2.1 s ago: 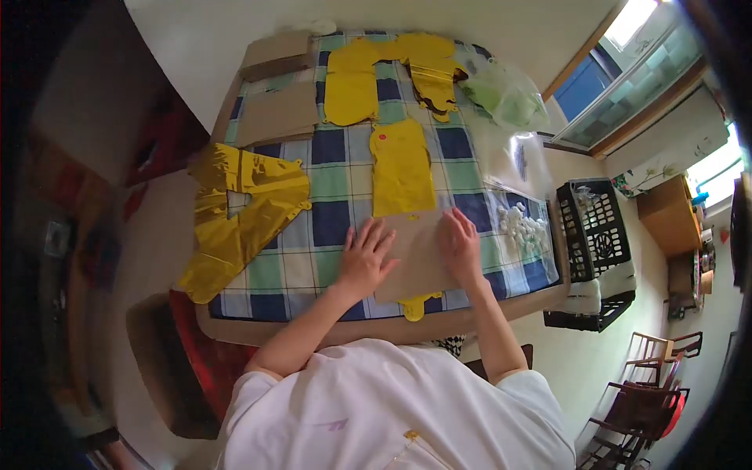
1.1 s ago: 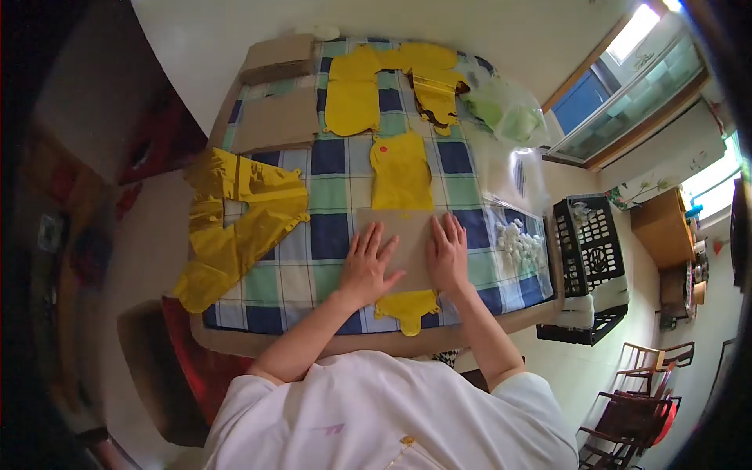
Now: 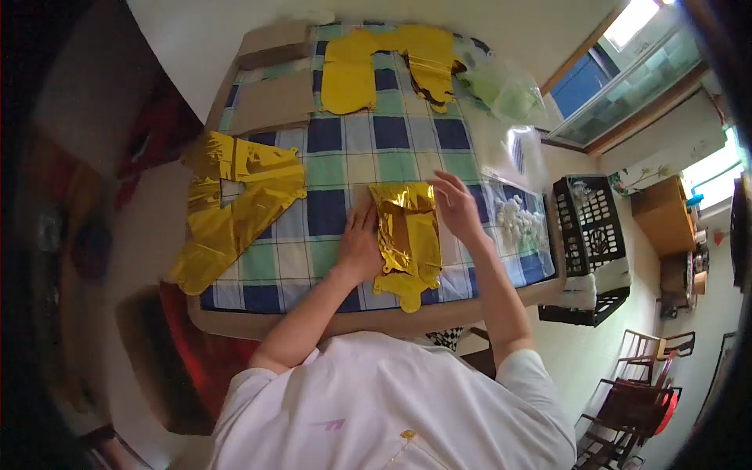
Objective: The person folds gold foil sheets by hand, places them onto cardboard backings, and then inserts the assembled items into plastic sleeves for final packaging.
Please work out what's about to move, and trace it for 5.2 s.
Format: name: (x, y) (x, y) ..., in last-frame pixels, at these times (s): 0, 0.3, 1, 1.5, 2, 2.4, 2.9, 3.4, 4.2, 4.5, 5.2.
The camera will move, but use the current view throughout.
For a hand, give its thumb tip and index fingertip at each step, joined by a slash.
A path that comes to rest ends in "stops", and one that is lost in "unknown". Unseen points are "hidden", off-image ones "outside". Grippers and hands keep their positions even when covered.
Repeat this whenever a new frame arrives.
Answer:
brown cardboard backing card: (405, 226) (405, 226) (405, 226) (405, 226) (405, 226) (403, 226) (447, 232) (519, 259) (428, 270) stops
long gold foil balloon sheet: (408, 239) (401, 240) (400, 239) (402, 240) (403, 242) (405, 242) (409, 234) (412, 236) (401, 194) (394, 192) (392, 195)
left hand: (392, 249)/(388, 213) (385, 242)/(383, 208) (376, 225)/(377, 202) (381, 221)/(386, 210) (381, 223)/(385, 210) (383, 226)/(387, 210) (385, 226)/(388, 209) (386, 186)/(384, 177) (385, 155)/(382, 137) (391, 173)/(385, 148) (396, 292)/(406, 268)
right hand: (440, 197)/(431, 183) (400, 210)/(396, 187) (400, 213)/(398, 191) (424, 215)/(426, 200) (434, 249)/(439, 245) (445, 224)/(454, 221) (478, 224)/(485, 224) (556, 267)/(557, 268) (467, 229)/(472, 219) (408, 169)/(413, 148) (413, 171)/(415, 146)

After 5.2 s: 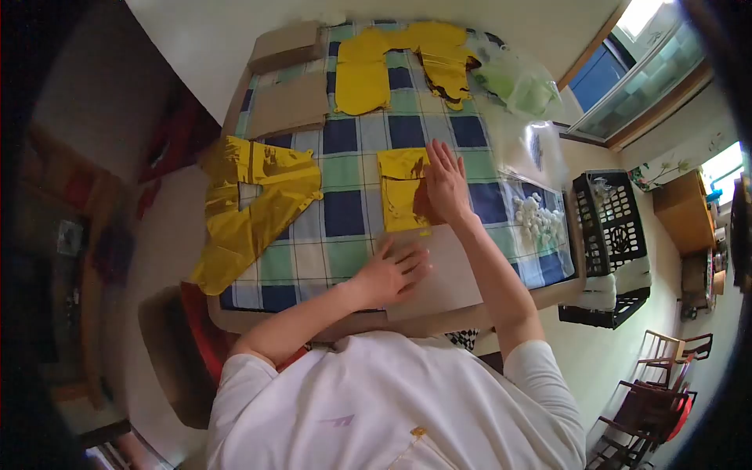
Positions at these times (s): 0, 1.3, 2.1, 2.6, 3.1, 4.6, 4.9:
left hand: (413, 292)/(422, 268) (396, 196)/(400, 190) (394, 206)/(403, 193) (393, 212)/(404, 196) (396, 202)/(402, 190) (398, 211)/(404, 200) (397, 211)/(403, 200)
right hand: (429, 170)/(430, 145) (414, 203)/(414, 181) (415, 210)/(414, 180) (423, 198)/(423, 172) (418, 218)/(413, 200) (422, 219)/(412, 202) (425, 224)/(411, 208)

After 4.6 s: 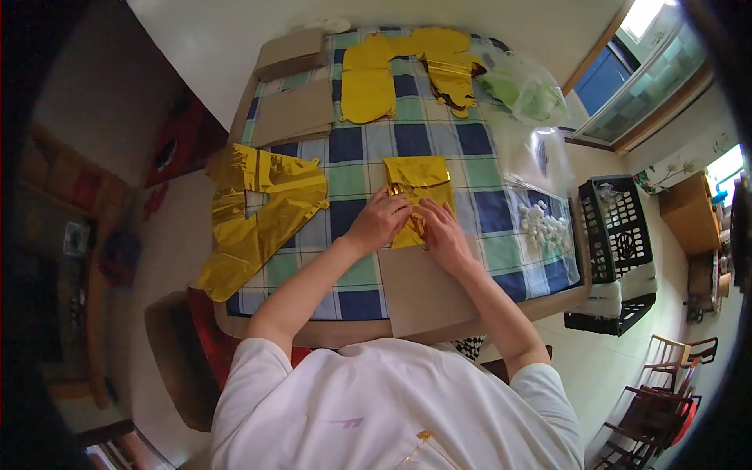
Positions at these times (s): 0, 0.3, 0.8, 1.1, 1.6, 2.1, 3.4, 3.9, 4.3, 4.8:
brown cardboard backing card: (431, 290) (431, 290) (431, 290) (431, 290) (431, 291) (428, 292) (445, 262) stops
long gold foil balloon sheet: (418, 202) (419, 202) (419, 202) (419, 202) (418, 202) (423, 202) (419, 191) (422, 187) (430, 193) (426, 244)
left hand: (404, 220)/(410, 208) (402, 220)/(408, 209) (403, 220)/(407, 207) (403, 219)/(408, 203) (408, 221)/(409, 204) (412, 227)/(412, 209) (368, 189)/(368, 179) (407, 187)/(403, 179) (405, 213)/(408, 202) (383, 236)/(391, 210)
right hand: (427, 228)/(417, 211) (430, 233)/(416, 217) (427, 235)/(415, 217) (423, 238)/(411, 219) (444, 252)/(441, 235) (458, 257)/(463, 251) (421, 252)/(421, 226) (422, 252)/(424, 229) (446, 251)/(449, 237) (451, 245)/(462, 241)

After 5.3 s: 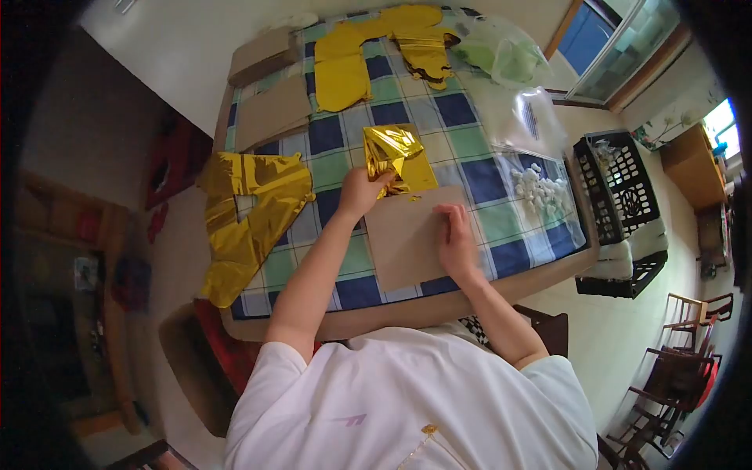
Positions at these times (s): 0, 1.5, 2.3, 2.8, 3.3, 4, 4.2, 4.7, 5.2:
brown cardboard backing card: (418, 237) (418, 237) (418, 237) (418, 237) (418, 237) (418, 237) (418, 237) (410, 266) (411, 240)
long gold foil balloon sheet: (398, 160) (396, 172) (397, 171) (397, 171) (397, 171) (399, 171) (399, 170) (398, 175) (393, 165)
left hand: (390, 175)/(385, 173) (374, 191)/(385, 175) (384, 193)/(397, 171) (388, 199)/(394, 187) (386, 204)/(391, 190) (387, 206)/(390, 192) (388, 207)/(390, 192) (383, 204)/(392, 191) (389, 210)/(393, 193)
right hand: (448, 228)/(441, 210) (409, 211)/(404, 193) (415, 208)/(402, 182) (414, 213)/(401, 195) (413, 215)/(398, 195) (425, 244)/(414, 224) (437, 229)/(440, 207) (446, 230)/(450, 217) (429, 193)/(428, 174)

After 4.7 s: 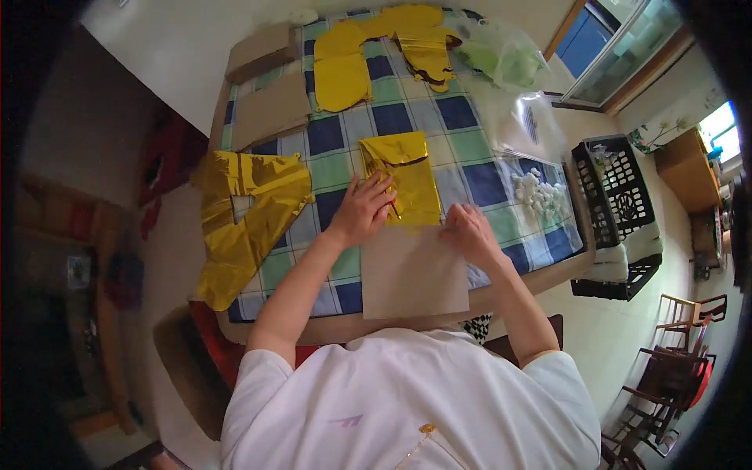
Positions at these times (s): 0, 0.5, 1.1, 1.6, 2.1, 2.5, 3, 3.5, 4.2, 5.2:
brown cardboard backing card: (415, 271) (414, 245) (413, 238) stops
long gold foil balloon sheet: (401, 179) (396, 169) (400, 165) (399, 167) (397, 164) (399, 161) (413, 220) (417, 226) (408, 231) (409, 231)
left hand: (384, 207)/(393, 194) (390, 213)/(394, 196) (385, 209)/(391, 196) (374, 172)/(369, 166) (383, 175)/(380, 165) (380, 181)/(378, 174) (373, 219)/(380, 208) (370, 223)/(379, 211) (365, 212)/(360, 198) (400, 239)/(379, 204)
right hand: (448, 234)/(451, 221) (431, 197)/(431, 178) (399, 245)/(396, 216) (398, 242)/(397, 217) (399, 243)/(400, 216) (403, 244)/(402, 217) (403, 250)/(399, 227) (494, 205)/(484, 186) (406, 230)/(398, 202) (417, 227)/(414, 196)

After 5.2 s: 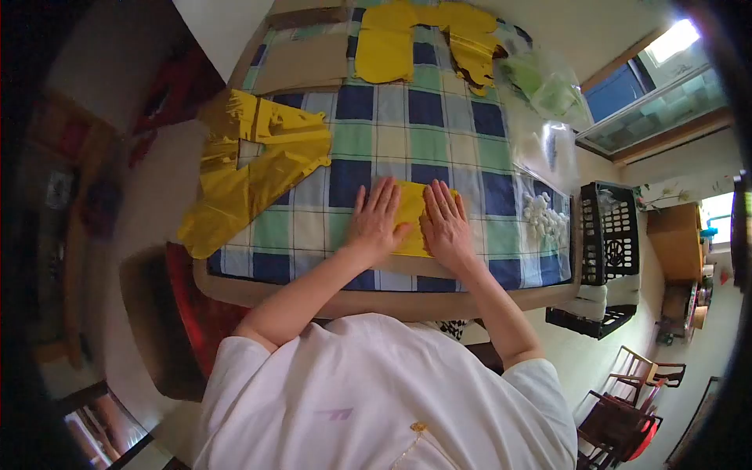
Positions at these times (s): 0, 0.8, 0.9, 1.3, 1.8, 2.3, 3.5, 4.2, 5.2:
brown cardboard backing card: (414, 230) (414, 230) (414, 230) (422, 223) (419, 216) stops
long gold foil balloon sheet: (418, 220) (424, 211) (421, 212) (420, 212) (419, 209) (422, 209) (425, 206) (412, 206) (422, 207)
left hand: (407, 225)/(396, 186) (398, 219)/(393, 179) (394, 205)/(385, 173) (388, 176)/(381, 171) (387, 168)/(382, 166) (426, 190)/(423, 165) (417, 211)/(411, 170) (404, 206)/(391, 169) (406, 204)/(392, 166)
right hand: (427, 218)/(433, 187) (450, 182)/(454, 168) (416, 195)/(416, 172) (407, 195)/(408, 170) (405, 196)/(409, 170) (409, 201)/(413, 171) (467, 179)/(471, 175) (427, 195)/(435, 168) (467, 206)/(474, 204)

